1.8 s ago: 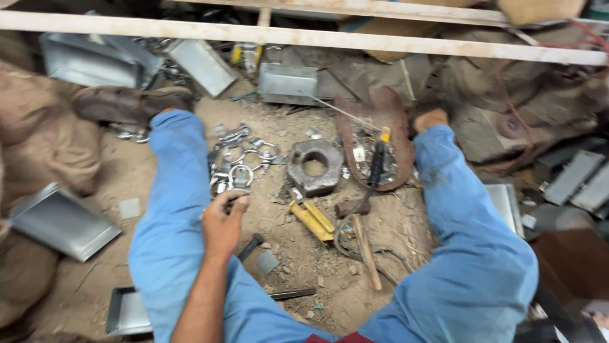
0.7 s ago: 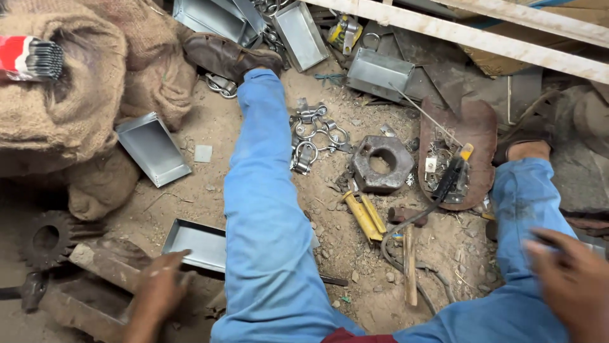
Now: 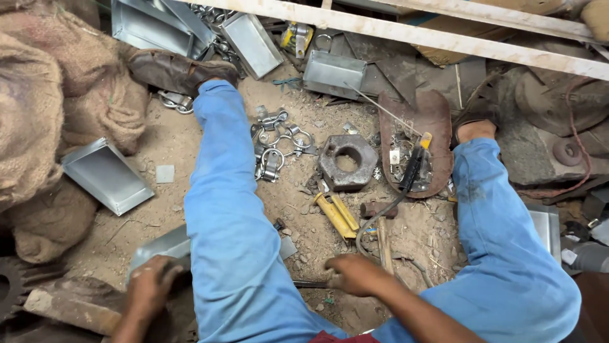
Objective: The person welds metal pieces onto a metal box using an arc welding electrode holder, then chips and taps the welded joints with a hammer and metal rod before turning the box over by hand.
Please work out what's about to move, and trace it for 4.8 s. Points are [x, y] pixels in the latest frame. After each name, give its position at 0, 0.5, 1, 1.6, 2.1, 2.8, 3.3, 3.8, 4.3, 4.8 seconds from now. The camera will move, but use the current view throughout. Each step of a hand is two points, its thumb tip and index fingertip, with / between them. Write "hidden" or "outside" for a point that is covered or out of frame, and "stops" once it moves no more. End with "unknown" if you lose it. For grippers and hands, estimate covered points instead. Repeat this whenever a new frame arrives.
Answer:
galvanized sheet-metal box: [164, 253] [115, 263] [85, 235] [283, 157] [365, 155] stops
metal-handled ball-peen hammer: [306, 284] [290, 283] [287, 276] [403, 201] [437, 205] [419, 195] [423, 189] [400, 194] [422, 182] [410, 175]
left hand: [178, 267]/[171, 262] [95, 266]/[92, 253] [85, 253]/[70, 246] [266, 149]/[274, 143] [359, 134]/[352, 142] [374, 139]/[360, 150] [369, 132]/[355, 144] stops
right hand: [330, 286]/[326, 268] [303, 286]/[299, 282] [297, 289]/[295, 272] [398, 240]/[398, 240] [429, 222]/[418, 230] [416, 215]/[407, 223] [422, 210]/[413, 224] [403, 212]/[403, 228] [417, 199]/[410, 215] [408, 187]/[404, 210]

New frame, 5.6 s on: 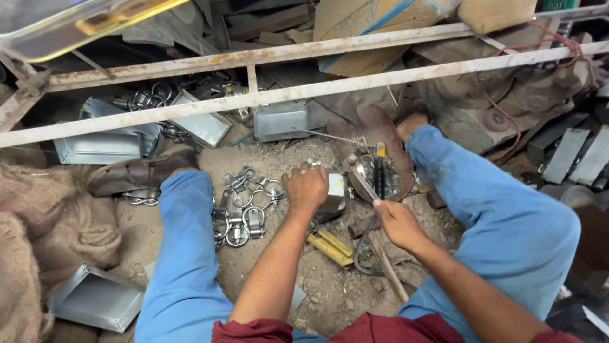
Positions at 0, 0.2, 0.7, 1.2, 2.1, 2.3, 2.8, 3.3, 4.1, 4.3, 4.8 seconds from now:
galvanized sheet-metal box: [325, 191] [328, 190] [332, 188] [328, 181] [323, 182] [321, 184] [316, 201] stops
metal-handled ball-peen hammer: [369, 192] [374, 186] [392, 190] [395, 188] [381, 205] [377, 207] [375, 208] [374, 211] [369, 204] [368, 208] [371, 196]
left hand: [323, 168]/[318, 176] [324, 166]/[318, 176] [340, 165]/[325, 165] [314, 172]/[313, 169] [324, 187]/[339, 164] [339, 190]/[336, 172] [334, 188]/[322, 182] stops
right hand: [377, 202]/[379, 219] [381, 198]/[383, 211] [398, 204]/[399, 220] [395, 201]/[398, 219] [387, 215]/[387, 225] [383, 217]/[386, 227] [383, 217]/[386, 229] [380, 221]/[385, 231] [375, 213]/[381, 227] [374, 215]/[381, 231] [373, 209]/[379, 224]

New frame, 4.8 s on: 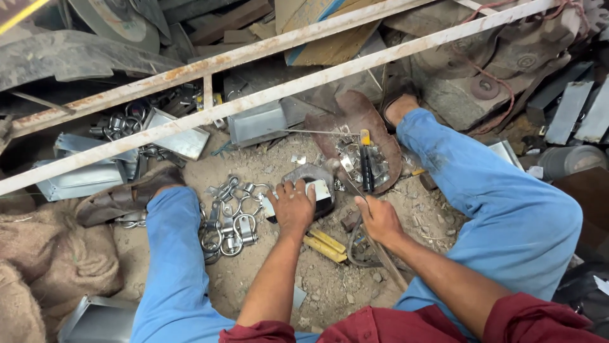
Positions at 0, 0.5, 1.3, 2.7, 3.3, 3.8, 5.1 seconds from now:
galvanized sheet-metal box: [298, 201] [296, 201] [294, 199] [296, 186] [295, 187] [295, 188] [303, 182]
metal-handled ball-peen hammer: [354, 190] [348, 196] [351, 205] [351, 194] [348, 191] [342, 181] [348, 188]
left hand: [311, 187]/[300, 183] [310, 189]/[299, 185] [308, 186]/[297, 183] [303, 172]/[300, 169] [304, 173]/[301, 170] [304, 175]/[302, 171] [321, 193]/[314, 197]
right hand: [357, 203]/[366, 217] [353, 204]/[361, 215] [358, 214]/[367, 225] [358, 204]/[364, 213] [353, 202]/[361, 211] [348, 190]/[358, 201] [359, 198]/[369, 206]

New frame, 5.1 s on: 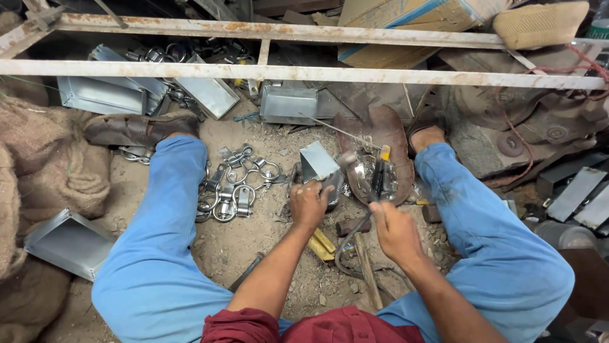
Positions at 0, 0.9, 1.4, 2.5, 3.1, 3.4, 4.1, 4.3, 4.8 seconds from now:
galvanized sheet-metal box: [318, 171] [317, 175] [317, 175] [317, 173] [317, 172] [319, 171] [323, 166] [307, 162] [305, 182]
metal-handled ball-peen hammer: [365, 191] [373, 187] [369, 189] [360, 198] [361, 194] [360, 185] [378, 188] [381, 202] [371, 192]
left hand: [332, 188]/[323, 189] [334, 193]/[326, 197] [333, 192]/[326, 198] [334, 191]/[327, 198] [334, 191]/[328, 198] [335, 189]/[326, 197] [327, 182]/[324, 180] [300, 151]/[302, 150] [323, 173]/[322, 172]
right hand: [374, 204]/[379, 215] [379, 208]/[386, 219] [377, 204]/[385, 216] [364, 214]/[374, 219] [367, 215]/[375, 218] [367, 208]/[377, 214] [383, 207]/[388, 219] [383, 221]/[386, 238] [374, 207]/[377, 224]

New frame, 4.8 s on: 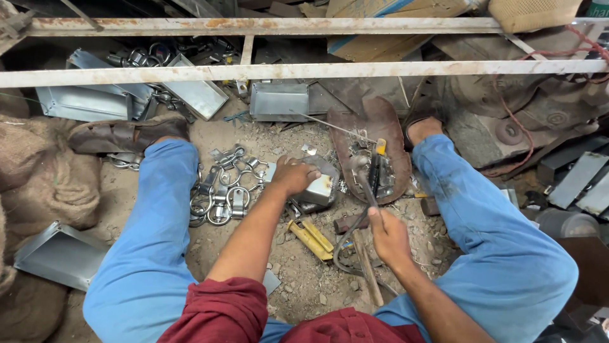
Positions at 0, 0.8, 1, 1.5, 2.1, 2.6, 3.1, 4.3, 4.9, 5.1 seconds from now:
galvanized sheet-metal box: [301, 184] [301, 184] [298, 184] [339, 191] [336, 190] [330, 186] [330, 188] [304, 183] [311, 180] [307, 167]
metal-handled ball-peen hammer: [368, 193] [355, 192] [355, 195] [393, 191] [389, 189] [387, 188] [387, 188] [360, 196] [382, 188] [380, 187]
left hand: [319, 175]/[318, 173] [317, 172]/[317, 171] [315, 173]/[315, 171] [312, 172]/[317, 181] [305, 170]/[309, 178] [306, 167]/[310, 172] [312, 170]/[316, 175] [323, 169]/[322, 170] [323, 176]/[321, 167] [298, 147]/[301, 148]
right hand: [372, 209]/[375, 225] [359, 207]/[363, 218] [358, 207]/[362, 221] [391, 203]/[386, 216] [388, 204]/[387, 218] [387, 204]/[382, 215] [386, 204]/[381, 215] [363, 211]/[366, 221] [382, 204]/[383, 218] [381, 202]/[382, 217]

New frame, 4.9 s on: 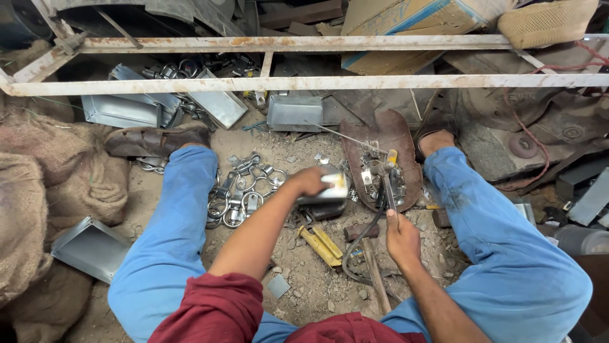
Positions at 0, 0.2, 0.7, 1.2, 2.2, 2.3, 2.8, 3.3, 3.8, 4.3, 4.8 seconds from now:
galvanized sheet-metal box: [321, 188] [317, 174] [312, 182] [316, 183] [310, 183] [310, 184] [308, 182] stops
metal-handled ball-peen hammer: [390, 196] [388, 195] [380, 199] [367, 206] [360, 207] [364, 203] [358, 205] [361, 204] [357, 206] [357, 206] [362, 196]
left hand: [333, 183]/[331, 175] [309, 155]/[312, 157] [295, 172]/[297, 175] [325, 175]/[322, 160] [321, 176]/[317, 165] stops
right hand: [390, 212]/[391, 226] [388, 210]/[390, 225] [381, 211]/[382, 226] [372, 219]/[375, 232] [365, 220]/[372, 228] [367, 217]/[373, 225] [363, 216]/[370, 228] [363, 220]/[369, 228] [362, 220]/[370, 227] [361, 218]/[368, 227] [364, 212]/[368, 219]

